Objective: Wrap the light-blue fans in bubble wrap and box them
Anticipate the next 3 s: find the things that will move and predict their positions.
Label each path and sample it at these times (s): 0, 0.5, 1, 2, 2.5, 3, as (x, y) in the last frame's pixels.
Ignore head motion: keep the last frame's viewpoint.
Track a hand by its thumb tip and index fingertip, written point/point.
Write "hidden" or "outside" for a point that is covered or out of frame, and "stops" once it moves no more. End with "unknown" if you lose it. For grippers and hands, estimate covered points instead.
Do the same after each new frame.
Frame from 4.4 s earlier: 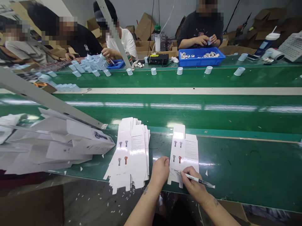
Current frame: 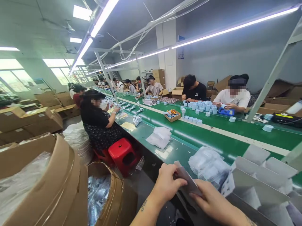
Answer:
white printed fan box: (187, 180) (161, 137) (157, 128) (161, 122) (161, 125) (162, 130)
left hand: (184, 181)/(182, 178) (157, 133)/(159, 132) (156, 118)/(159, 120) (161, 119)/(166, 117) (161, 123)/(166, 121) (162, 129)/(167, 126)
right hand: (191, 196)/(186, 196) (169, 147)/(157, 133) (157, 131)/(159, 120) (159, 125)/(164, 116) (160, 133)/(166, 119) (160, 137)/(166, 122)

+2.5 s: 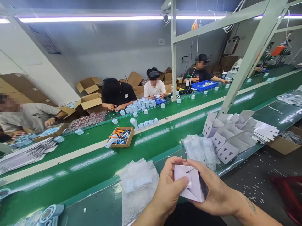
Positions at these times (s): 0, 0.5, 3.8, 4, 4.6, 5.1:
white printed fan box: (190, 183) (208, 192) hidden hidden hidden hidden
bubble-wrapped light-blue fan: (138, 183) (138, 183) (138, 183) (138, 183) (144, 184) (175, 170)
light-blue handheld fan: (51, 215) hidden hidden (37, 225) (140, 172) (187, 163)
left hand: (193, 181)/(183, 163) (209, 189)/(197, 170) unknown
right hand: (192, 194)/(189, 162) (211, 206)/(203, 168) unknown

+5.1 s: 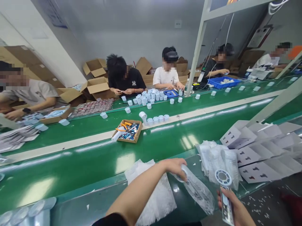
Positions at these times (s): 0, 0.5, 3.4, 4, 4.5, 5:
bubble-wrapped light-blue fan: (195, 188) (202, 176) stops
light-blue handheld fan: (225, 195) hidden hidden hidden (190, 176) (190, 176)
light-blue handheld fan: (43, 212) (43, 212) (43, 212) (43, 212) (41, 223) (119, 196)
left hand: (185, 184)/(187, 170) (181, 177)/(180, 174) (130, 138)/(132, 139) (87, 186)/(92, 186) (51, 225)/outside (112, 209)/(118, 221)

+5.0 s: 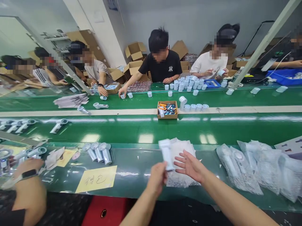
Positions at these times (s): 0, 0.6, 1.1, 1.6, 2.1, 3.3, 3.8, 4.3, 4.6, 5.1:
light-blue handheld fan: (167, 154) (219, 193) (227, 193) (225, 182) (228, 198) (270, 219) (241, 187) (227, 172) (221, 165) (221, 165)
light-blue handheld fan: (106, 153) (106, 153) (106, 153) (106, 153) (106, 153) (106, 153) (106, 153) (123, 148) (202, 150) (225, 184)
bubble wrap bag: (182, 160) (185, 159) (192, 158) (194, 154) (196, 157) (264, 214) (239, 186) (227, 171) (221, 165) (221, 165)
left hand: (163, 160)/(165, 170) (184, 164)/(186, 165) (209, 170)/(204, 171) (209, 167)/(203, 167) (216, 170)/(217, 175) (297, 222)/(281, 224) (137, 154)/(138, 158) (126, 152)/(130, 157) (199, 176)/(196, 173) (193, 169)/(196, 173)
right hand: (183, 152)/(180, 155) (217, 189)/(204, 172) (230, 190)/(207, 166) (226, 184)/(212, 171) (224, 189)/(214, 174) (277, 188)/(262, 192) unknown

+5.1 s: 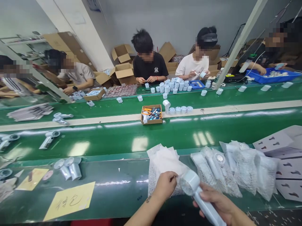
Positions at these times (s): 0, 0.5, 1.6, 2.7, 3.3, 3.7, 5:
light-blue handheld fan: (201, 197) (199, 197) (213, 206) hidden hidden (204, 169) (204, 169)
light-blue handheld fan: (74, 168) (74, 168) (74, 168) (111, 159) (205, 182) (203, 200) (206, 205)
bubble wrap bag: (169, 164) (174, 167) (210, 203) hidden hidden (204, 169) (204, 169)
bubble wrap bag: hidden hidden (168, 168) (168, 168) (169, 167) (170, 167) (179, 172)
left hand: (174, 179)/(178, 183) (176, 181)/(177, 184) outside (120, 167)/(123, 170) (170, 185)/(173, 187) (174, 177)/(172, 179) (185, 194)/(188, 196)
right hand: (198, 193)/(191, 184) (194, 193)/(189, 185) (229, 199)/(221, 202) (150, 160)/(152, 158) (199, 175)/(200, 173) (196, 193)/(190, 184) (198, 189)/(198, 183)

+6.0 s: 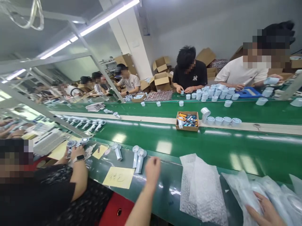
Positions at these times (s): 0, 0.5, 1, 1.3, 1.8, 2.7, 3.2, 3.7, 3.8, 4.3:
light-blue handheld fan: (246, 195) (240, 196) (240, 196) (240, 196) (240, 196) (240, 196) hidden hidden hidden hidden
light-blue handheld fan: (141, 160) (171, 166) outside outside outside outside (266, 222) (254, 196) hidden hidden
light-blue handheld fan: (135, 156) (135, 156) (135, 156) (135, 156) (135, 156) (135, 156) (135, 156) (139, 155) (154, 156) (257, 218)
bubble wrap bag: (246, 195) (240, 196) (240, 196) (240, 196) (240, 196) (240, 196) hidden hidden hidden hidden
bubble wrap bag: (209, 190) (209, 190) (207, 183) (209, 179) (225, 191) outside (266, 222) (255, 196) hidden hidden
left hand: (160, 161)/(161, 162) (172, 167)/(172, 177) (208, 208)/(212, 215) (219, 206)/(220, 211) (225, 223)/outside outside (207, 189)/(210, 194) (143, 158)/(143, 162) (156, 161)/(158, 165) (201, 199)/(203, 203)
right hand: (247, 203)/(250, 194) (214, 188)/(212, 187) outside/(256, 223) outside/(231, 210) outside/(244, 218) outside unknown

